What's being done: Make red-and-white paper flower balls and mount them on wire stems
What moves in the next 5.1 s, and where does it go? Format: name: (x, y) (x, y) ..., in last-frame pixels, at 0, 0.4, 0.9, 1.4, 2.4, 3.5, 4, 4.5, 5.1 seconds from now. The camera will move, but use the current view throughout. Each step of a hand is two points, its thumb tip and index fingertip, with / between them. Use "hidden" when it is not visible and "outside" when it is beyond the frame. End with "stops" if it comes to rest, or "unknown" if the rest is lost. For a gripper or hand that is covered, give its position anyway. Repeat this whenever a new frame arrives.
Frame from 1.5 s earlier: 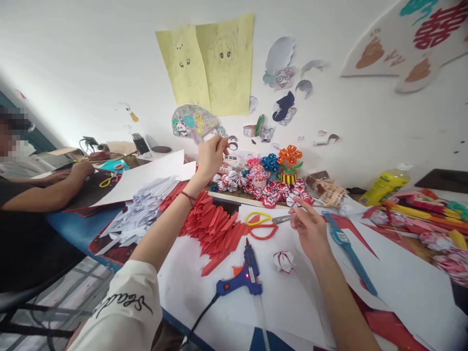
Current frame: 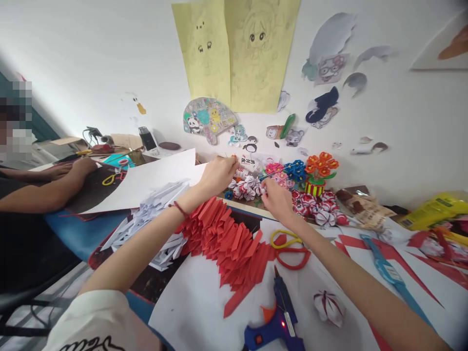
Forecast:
thin wire stem: hidden hidden hidden hidden hidden hidden hidden (328, 217) outside
left hand: (238, 163)/(236, 169) (250, 168)/(248, 172) (261, 171)/(257, 176) (260, 169)/(257, 175) (266, 173)/(261, 170) (267, 175)/(262, 171) (266, 169)/(261, 171) (341, 203)/(325, 219) (275, 340)/(268, 310)
right hand: (264, 192)/(260, 184) (255, 180)/(256, 184) (259, 174)/(259, 181) (259, 174)/(259, 180) (269, 181)/(261, 177) (268, 183)/(262, 178) (272, 184)/(266, 179) (327, 259)/(312, 242) (398, 316)/(382, 300)

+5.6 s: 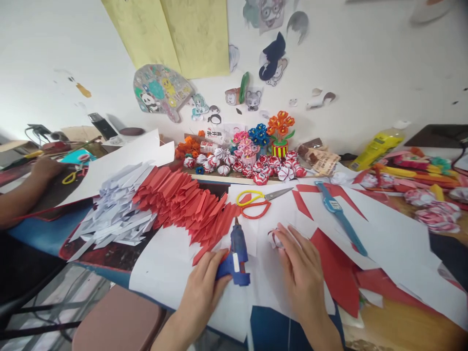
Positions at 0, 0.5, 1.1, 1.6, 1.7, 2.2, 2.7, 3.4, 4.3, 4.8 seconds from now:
blue hot glue gun: (235, 258) (229, 252) (236, 249) stops
red-and-white paper flower ball: (276, 238) (278, 242) (281, 247) stops
left hand: (226, 273)/(227, 251) (226, 261)/(230, 269) (230, 255)/(229, 279) (231, 255)/(242, 264) (232, 255)/(241, 266) (230, 254)/(235, 273) (231, 255)/(230, 279) (233, 255)/(231, 278) (233, 254)/(241, 264) (232, 254)/(244, 263)
right hand: (280, 251)/(275, 232) (277, 248)/(285, 231) (278, 253)/(280, 234) stops

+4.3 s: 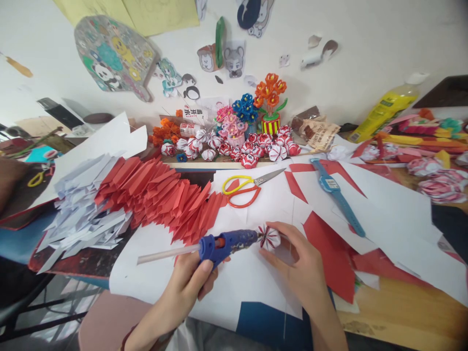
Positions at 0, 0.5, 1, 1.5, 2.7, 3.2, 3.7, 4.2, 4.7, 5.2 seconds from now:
left hand: (211, 257)/(225, 263) (210, 257)/(227, 262) (212, 260)/(219, 281) (211, 263)/(221, 279) (211, 264)/(223, 274) (212, 261)/(223, 271) (212, 262)/(219, 273) (213, 262)/(222, 270) (214, 262)/(219, 278) (214, 263)/(216, 277)

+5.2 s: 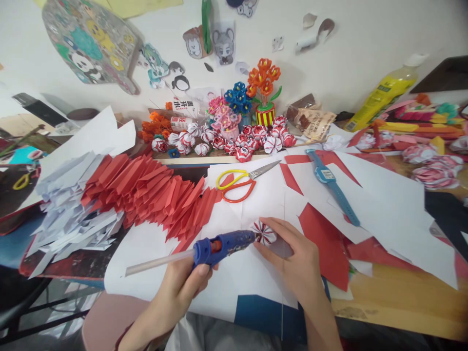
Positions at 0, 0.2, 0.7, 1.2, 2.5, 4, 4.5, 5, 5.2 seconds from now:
blue hot glue gun: (216, 248) (217, 249) (217, 255) (215, 246) (220, 246) (218, 256) (217, 265) (225, 250) (224, 249)
left hand: (206, 261)/(211, 274) (204, 263)/(205, 278) (204, 269)/(201, 287) (203, 257)/(217, 270) (210, 261)/(210, 285) (207, 268)/(205, 298) (204, 280)/(209, 253) (218, 263)/(215, 238) (216, 262)/(215, 237)

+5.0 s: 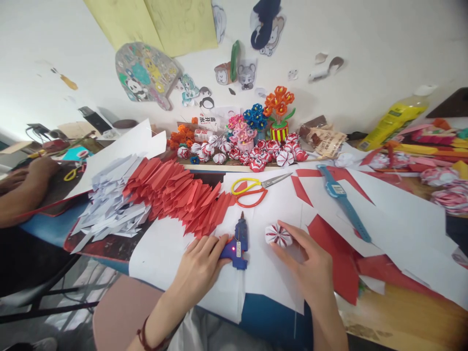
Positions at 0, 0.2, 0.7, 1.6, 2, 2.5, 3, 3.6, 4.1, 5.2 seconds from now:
thin wire stem: (298, 269) (298, 269) (298, 269) (276, 187) (265, 150) (213, 211) (226, 209) (250, 205) (249, 207) (283, 221)
left hand: (230, 258)/(229, 236) (228, 257)/(229, 235) (226, 264)/(224, 235) (312, 223)/(291, 227) (266, 153)/(265, 162) (262, 230)/(273, 244) (270, 231)/(266, 226) (273, 237)/(272, 236) (273, 237)/(273, 236) (289, 235)/(286, 233)
right hand: (275, 242)/(279, 224) (275, 242)/(280, 225) (272, 245)/(276, 225) (269, 250)/(277, 233) (275, 249)/(283, 230) (275, 247)/(280, 230) (274, 246)/(279, 229) stops

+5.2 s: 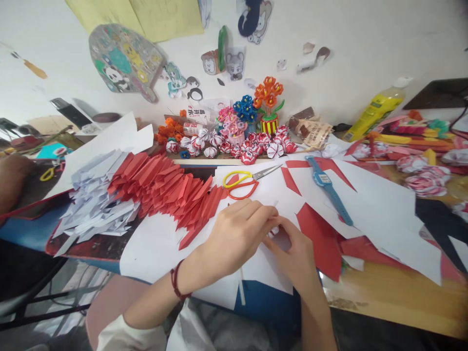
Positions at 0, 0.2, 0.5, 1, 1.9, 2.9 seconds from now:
thin wire stem: (273, 210) (298, 209) (315, 195) (317, 196) (308, 192) (300, 209)
left hand: (277, 222)/(275, 221) (277, 220)/(274, 223) (282, 214)/(274, 224) (282, 217)/(271, 224) (279, 219)/(268, 224) (284, 225)/(271, 225)

